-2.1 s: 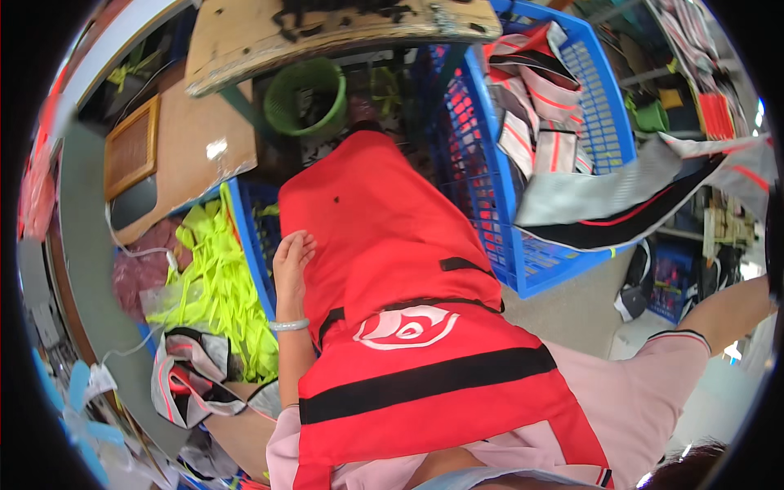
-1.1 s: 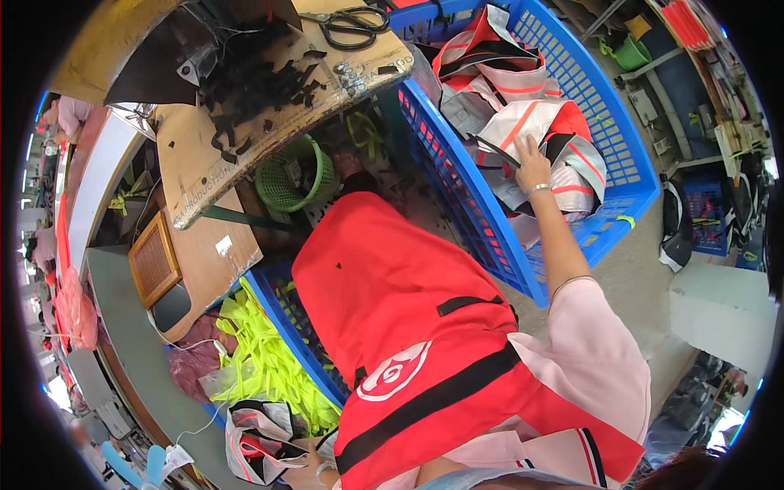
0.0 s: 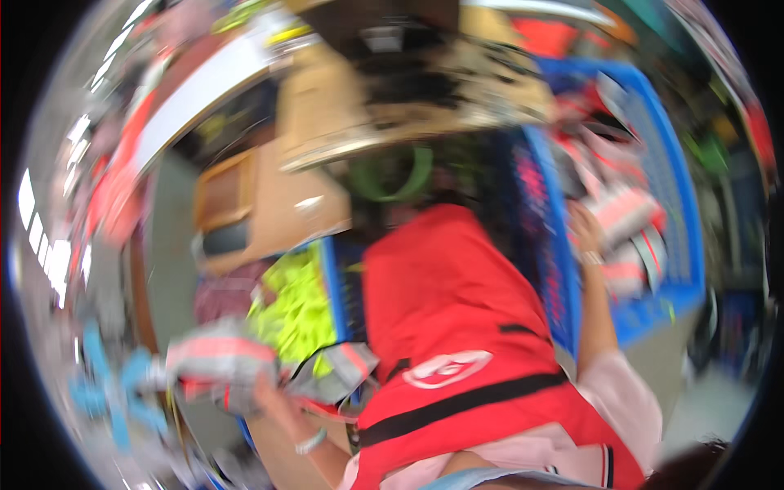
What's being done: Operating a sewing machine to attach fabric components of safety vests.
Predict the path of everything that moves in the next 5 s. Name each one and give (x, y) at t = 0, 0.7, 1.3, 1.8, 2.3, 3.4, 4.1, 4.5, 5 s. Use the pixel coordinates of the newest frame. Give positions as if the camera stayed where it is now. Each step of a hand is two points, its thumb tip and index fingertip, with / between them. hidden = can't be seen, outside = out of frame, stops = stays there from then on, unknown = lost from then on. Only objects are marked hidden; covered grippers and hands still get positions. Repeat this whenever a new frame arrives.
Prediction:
chain of joined grey and orange vest pieces: (227, 365) (289, 307) (196, 357) (200, 342) (203, 330) (494, 272) (468, 271) (467, 261) (397, 207)
left hand: (261, 370)/(269, 362) (319, 341)/(325, 329) (102, 376)/(115, 363) unknown
right hand: (572, 218)/(572, 206) (398, 285)/(373, 246) (377, 331)/(357, 306) (360, 314)/(338, 288) (365, 279)/(364, 264) (457, 325)/(452, 315) (460, 209)/(473, 175) (467, 183)/(459, 173) (432, 119)/(431, 117)

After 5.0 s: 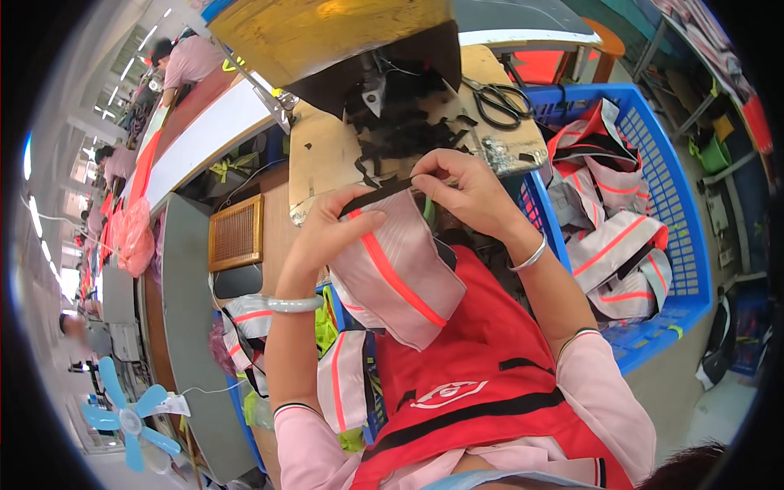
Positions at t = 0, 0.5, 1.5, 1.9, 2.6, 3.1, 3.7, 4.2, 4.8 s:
chain of joined grey and orange vest pieces: (392, 269) (384, 232) (384, 237) (427, 271) (442, 303) (399, 244) (391, 231) (390, 221) (418, 278)
left hand: (379, 218)/(380, 200) (363, 165)/(366, 152) (350, 157)/(363, 168) (394, 243)/(399, 235) (418, 270)/(415, 258) (373, 165)/(368, 166) (370, 144)/(366, 147) (360, 131)/(359, 133) (442, 226)/(435, 227)
right hand: (419, 183)/(419, 180) (399, 132)/(401, 135) (431, 126)/(429, 109) (467, 225)/(456, 212) (448, 254)/(452, 243) (413, 153)/(417, 149) (406, 133)/(408, 132) (396, 119)/(395, 122) (422, 265)/(405, 251)

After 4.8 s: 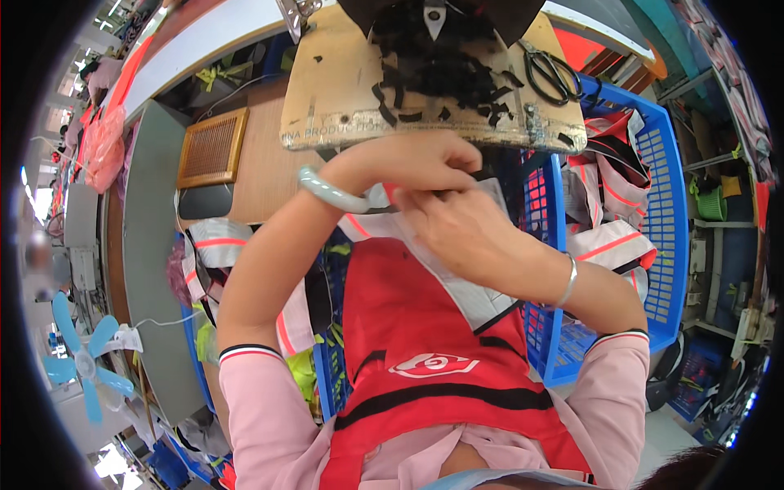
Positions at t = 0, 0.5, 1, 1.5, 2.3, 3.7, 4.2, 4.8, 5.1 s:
chain of joined grey and orange vest pieces: (423, 239) (440, 267) (418, 191) (414, 162) (411, 250) (413, 159) (409, 145) (411, 226) (400, 278)
left hand: (465, 186)/(453, 185) (403, 224)/(396, 216) (386, 95)/(373, 100) (381, 50)/(377, 60) (463, 191)/(473, 175) (399, 74)/(391, 83) (391, 54)/(387, 62) (428, 149)/(421, 153) (483, 219)/(478, 223)
right hand: (432, 225)/(416, 205) (480, 201)/(485, 189) (477, 93)/(484, 94) (462, 53)/(468, 57) (431, 240)/(425, 160) (461, 79)/(462, 81) (455, 56)/(454, 66) (433, 267)/(421, 233) (448, 259)/(449, 238)

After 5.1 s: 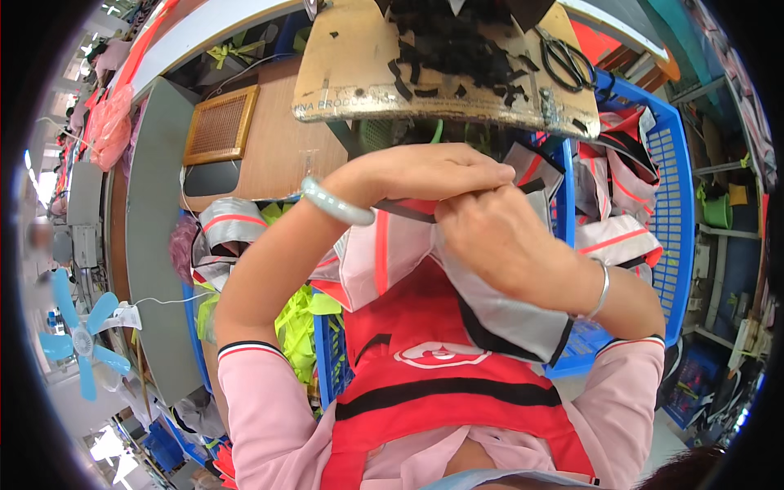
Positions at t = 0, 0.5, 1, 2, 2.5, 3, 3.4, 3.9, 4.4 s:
chain of joined grey and orange vest pieces: (410, 251) (447, 280) (424, 165) (370, 123) (381, 193) (423, 249) (438, 246) (452, 281) (456, 269)
grey and orange safety vest piece: hidden hidden hidden (507, 185) (603, 234) (663, 273) stops
left hand: (499, 192)/(492, 199) (431, 223)/(424, 209) (420, 61)/(409, 63) (399, 10)/(398, 17) (415, 133)/(427, 119) (504, 202)/(501, 186) (435, 227)/(439, 201) (417, 238)/(436, 220) (422, 194)/(433, 180)
right hand: (460, 234)/(462, 213) (512, 216)/(518, 201) (487, 69)/(497, 69) (499, 33)/(506, 37) unknown

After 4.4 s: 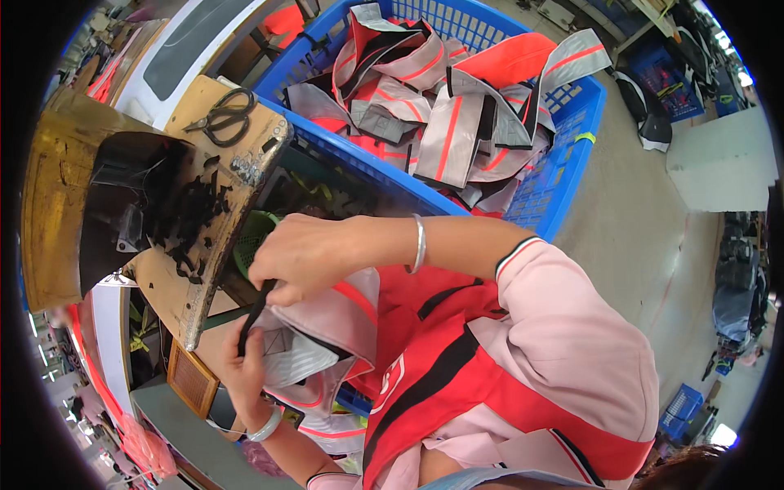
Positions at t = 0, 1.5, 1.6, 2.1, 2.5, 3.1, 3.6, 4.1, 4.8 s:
chain of joined grey and orange vest pieces: (318, 343) (216, 298) (214, 294) (282, 342) (310, 338) (241, 327) (224, 302) (213, 304) (278, 333)
left hand: (257, 330)/(252, 315) (153, 262)/(160, 255) (150, 262)/(156, 256) (263, 265)/(268, 253) (305, 342)/(302, 340) (181, 302)/(180, 296) (158, 273)/(161, 271) (143, 278)/(147, 273) (255, 305)/(248, 282)
right hand: (276, 295)/(268, 281) (156, 230)/(164, 227) (156, 218)/(163, 214) (280, 305)/(259, 305) (289, 298)/(284, 285) (190, 246)/(199, 228) (165, 229)/(179, 212) (157, 210)/(171, 198) (261, 283)/(253, 271)

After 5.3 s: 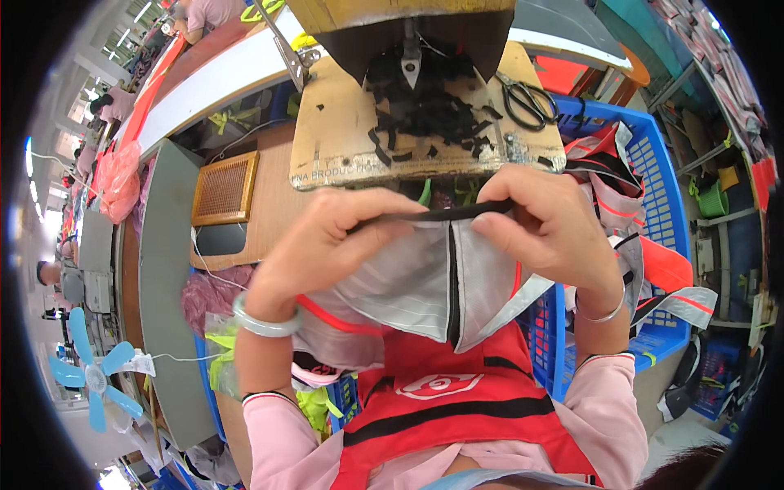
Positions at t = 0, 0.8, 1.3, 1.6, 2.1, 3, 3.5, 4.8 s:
chain of joined grey and orange vest pieces: (423, 282) (404, 193) (407, 183) (395, 253) (431, 297) (400, 207) (394, 189) (397, 301)
left hand: (397, 225)/(414, 207) (387, 111)/(387, 110) (385, 99)/(384, 101) (407, 187)/(395, 190) (421, 291)/(418, 262) (381, 118)/(370, 130) (374, 98)/(367, 117) (456, 236)/(429, 230)
right hand: (484, 226)/(487, 210) (437, 104)/(440, 105) (439, 91)/(441, 94) (440, 274)/(436, 251) (456, 251)/(461, 243) (444, 118)/(450, 127) (437, 97)/(441, 110) unknown

